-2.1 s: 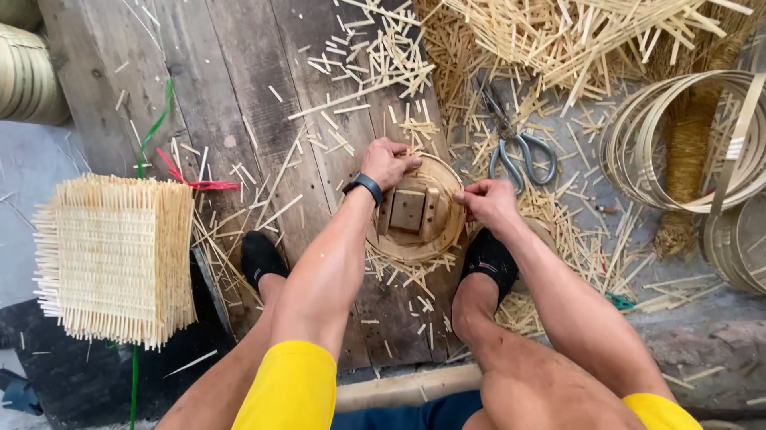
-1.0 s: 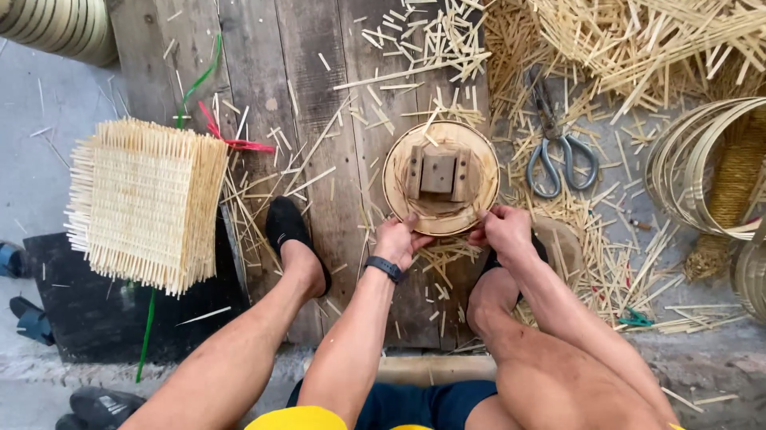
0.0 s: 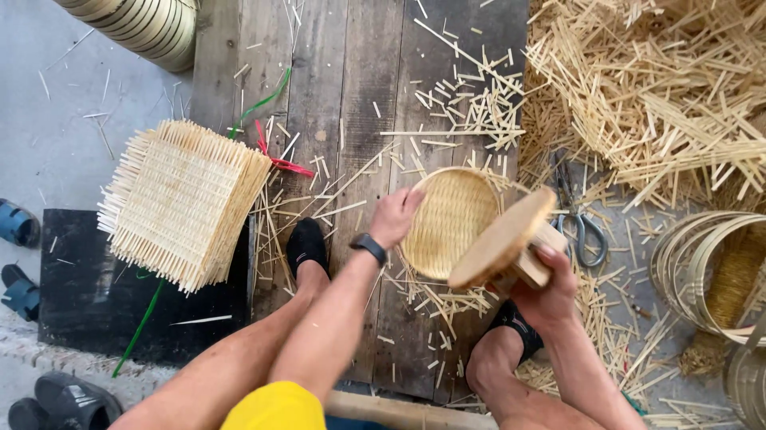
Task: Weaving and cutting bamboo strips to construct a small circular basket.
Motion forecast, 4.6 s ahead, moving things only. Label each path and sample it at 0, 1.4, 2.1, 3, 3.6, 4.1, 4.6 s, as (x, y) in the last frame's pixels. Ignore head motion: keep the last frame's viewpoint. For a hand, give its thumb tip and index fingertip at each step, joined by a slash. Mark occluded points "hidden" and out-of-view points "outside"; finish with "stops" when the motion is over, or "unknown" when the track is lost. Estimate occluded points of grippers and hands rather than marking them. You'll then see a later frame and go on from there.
round wooden mold with block handle: (509, 240) (467, 227) hidden hidden hidden hidden hidden
shallow round bamboo basket: (450, 222) outside stops
woven bamboo mat: (175, 205) (236, 174) (417, 193) (457, 219) (453, 272) stops
thin bamboo hoop: outside outside outside outside (740, 225) outside (502, 418)
left hand: (420, 192)/(416, 207) (263, 210)/(245, 200) (407, 253)/(414, 244) (402, 216)/(396, 203) (605, 213)/(639, 175) (472, 199)/(473, 233) (448, 162)/(452, 227)
right hand: (541, 253)/(523, 226) (518, 244)/(513, 237) (529, 221)/(487, 222) outside (602, 251)/(620, 231) (499, 244)/(501, 225) (473, 231)/(479, 226)

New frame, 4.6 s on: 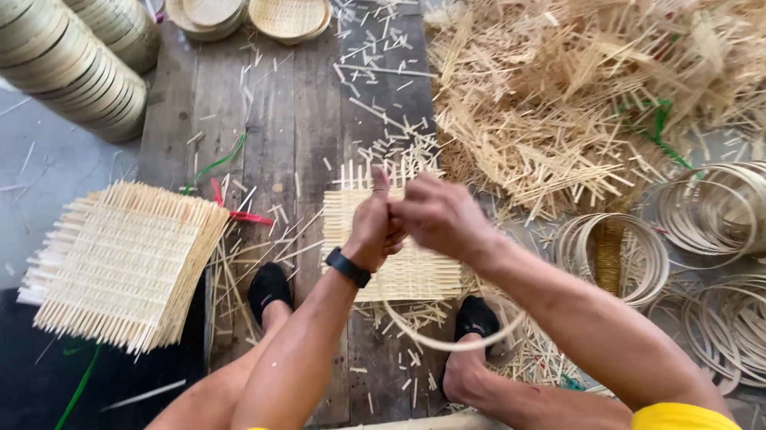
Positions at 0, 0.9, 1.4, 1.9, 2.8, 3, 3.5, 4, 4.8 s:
woven bamboo mat: (401, 251) (401, 251) (401, 251) (401, 251) (401, 251) (355, 199) (360, 202) (367, 224) (368, 243)
thin bamboo hoop: (452, 281) (389, 228) (370, 234) (371, 238) (371, 240) (372, 236) (369, 233) (368, 238) hidden
large metal scissors: (477, 237) (477, 237) (477, 237) (477, 237) (477, 237) (477, 237) (477, 237) (477, 237) (450, 228)
left hand: (372, 169)/(382, 218) (345, 183)/(335, 200) (325, 235)/(322, 231) (328, 241)/(323, 238) (329, 243)/(324, 239) (369, 205)/(364, 193) (361, 199)/(364, 201) (359, 198)/(348, 211) (326, 272)/(341, 268)
right hand: (399, 215)/(402, 211) (442, 178)/(466, 205) (416, 228)/(420, 225) (415, 230)/(423, 227) (408, 234)/(422, 219) (346, 300)/(343, 250) (371, 238)/(366, 216) (381, 200)/(379, 204) (455, 254)/(471, 235)

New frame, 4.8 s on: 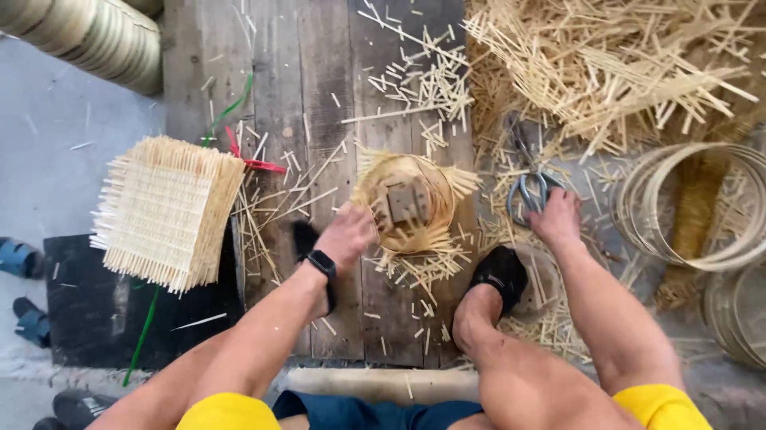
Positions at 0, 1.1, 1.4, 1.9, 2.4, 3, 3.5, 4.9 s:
round wooden mold with block handle: (407, 203) (433, 205) (431, 206) (432, 213) (429, 209) (425, 209) (423, 208) (427, 213)
woven bamboo mat: (409, 205) (431, 205) (423, 207) stops
large metal scissors: (528, 177) (487, 200) (495, 195) (488, 198) (486, 198) (495, 198) (495, 201) (483, 194)
left hand: (363, 236)/(378, 233) (448, 225)/(440, 207) (440, 227)/(437, 209) (427, 244)/(433, 225) (428, 228)/(400, 175) (408, 236)/(424, 177) (444, 220)/(381, 186) (424, 240)/(428, 179)
right hand: (528, 210)/(553, 188) (493, 217)/(520, 199) (506, 208)/(526, 198) (495, 202)/(518, 195) (495, 212)/(516, 193) (503, 208)/(523, 195) (500, 217)/(526, 194) (509, 206)/(519, 195)

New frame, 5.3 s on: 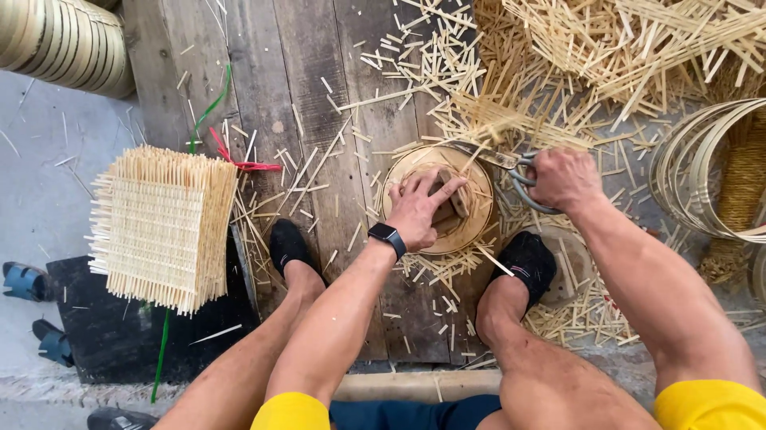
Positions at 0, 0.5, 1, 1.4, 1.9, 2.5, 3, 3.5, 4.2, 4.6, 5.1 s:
round wooden mold with block handle: (443, 198) (442, 203) (439, 195) (441, 198) (437, 196) (451, 202) (450, 206) (448, 193) (466, 178) (458, 181) (510, 198)
woven bamboo mat: (438, 198) (437, 199) (439, 197) (440, 199) (437, 196) (451, 198) (449, 206) (449, 195) (447, 164) (447, 161) (387, 179)
large metal scissors: (510, 165) (527, 149) (566, 210) (529, 182) (537, 170) (576, 153) stops
left hand: (422, 228)/(464, 177) (413, 228)/(473, 191) (448, 210)/(397, 152) (446, 207)/(393, 146) (418, 157)/(401, 148) (439, 146)/(438, 145) (394, 199)/(393, 200) (401, 212)/(410, 209) (420, 208)/(411, 192) (405, 163)/(419, 157) (348, 131)/(350, 134)
right hand: (528, 175)/(549, 169) (546, 172)/(556, 168) (567, 230)/(600, 217) (555, 196)/(567, 189) (558, 188)/(566, 187) (493, 173)/(498, 162) (501, 215)/(500, 216) (502, 216)/(491, 217) (453, 213)/(500, 161) (446, 209)/(487, 175) (547, 211)/(557, 175)

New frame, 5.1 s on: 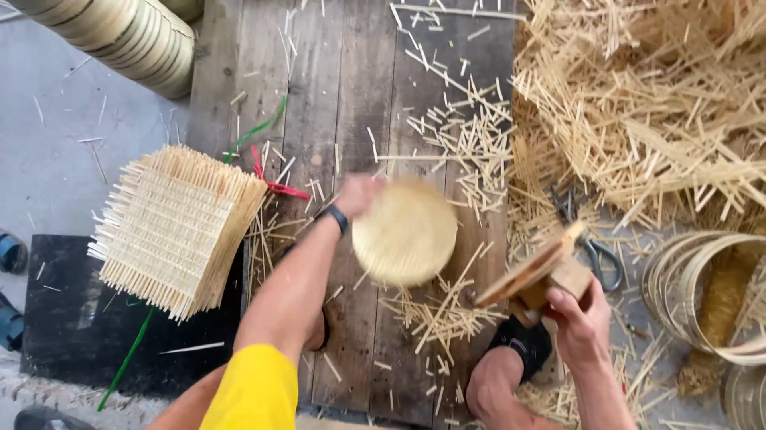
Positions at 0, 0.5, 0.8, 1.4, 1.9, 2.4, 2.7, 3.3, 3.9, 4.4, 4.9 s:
round wooden mold with block handle: (535, 272) (516, 267) (485, 234) (471, 252) (434, 238) (434, 238) (434, 238) (434, 238) hidden hidden hidden
woven bamboo mat: (405, 232) hidden hidden hidden hidden hidden hidden hidden hidden outside outside
woven bamboo mat: (168, 232) (168, 232) (168, 232) (185, 224) (147, 210) (175, 157) (184, 222) (238, 163) (446, 242) (461, 238) (487, 239)
left hand: (382, 181)/(381, 184) (461, 196)/(467, 189) (456, 275)/(473, 262) (253, 247)/(212, 221) (164, 204)/(172, 203) (114, 174)/(80, 178) (143, 258)/(137, 264) (260, 216)/(241, 174) (391, 236)/(388, 226) (406, 228)/(397, 214) (379, 211)/(343, 192)
right hand: (558, 292)/(567, 264) (544, 284)/(544, 258) (515, 243)/(485, 231) (509, 274)/(510, 263) (518, 267)/(514, 264) (525, 270)/(517, 269) (516, 278)/(510, 278) (532, 259)/(517, 256) (496, 244)/(505, 238) (658, 272)/(689, 273) outside

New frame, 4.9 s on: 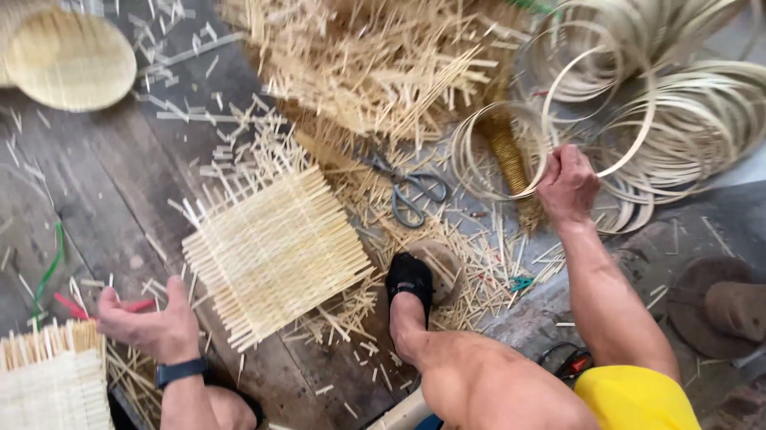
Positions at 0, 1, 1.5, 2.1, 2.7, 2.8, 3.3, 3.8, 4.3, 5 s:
woven bamboo mat: (275, 253) (275, 253) (275, 253) (275, 253) (275, 253) (275, 253) (275, 253) (275, 253) (293, 238) (297, 235)
thin bamboo hoop: (598, 112) (333, 316) (261, 234) (233, 241) (268, 238) (273, 239) (290, 243) (291, 247) stops
left hand: (173, 284)/(112, 295) (147, 222)/(242, 244) (147, 234)/(172, 232) (159, 227)/(181, 240) (240, 257)/(235, 259) (240, 257)/(235, 257) (253, 262)/(246, 261) (252, 266)/(249, 264) (267, 210)/(261, 200) (263, 202)/(263, 196)
right hand: (546, 156)/(547, 158) (236, 283)/(229, 267) (331, 129)/(315, 170) (309, 164)/(320, 190) (319, 202)/(322, 194) (320, 202)/(323, 196) (333, 204)/(338, 195) (339, 207)/(342, 200) (312, 297)/(332, 293) (328, 280)/(326, 268)

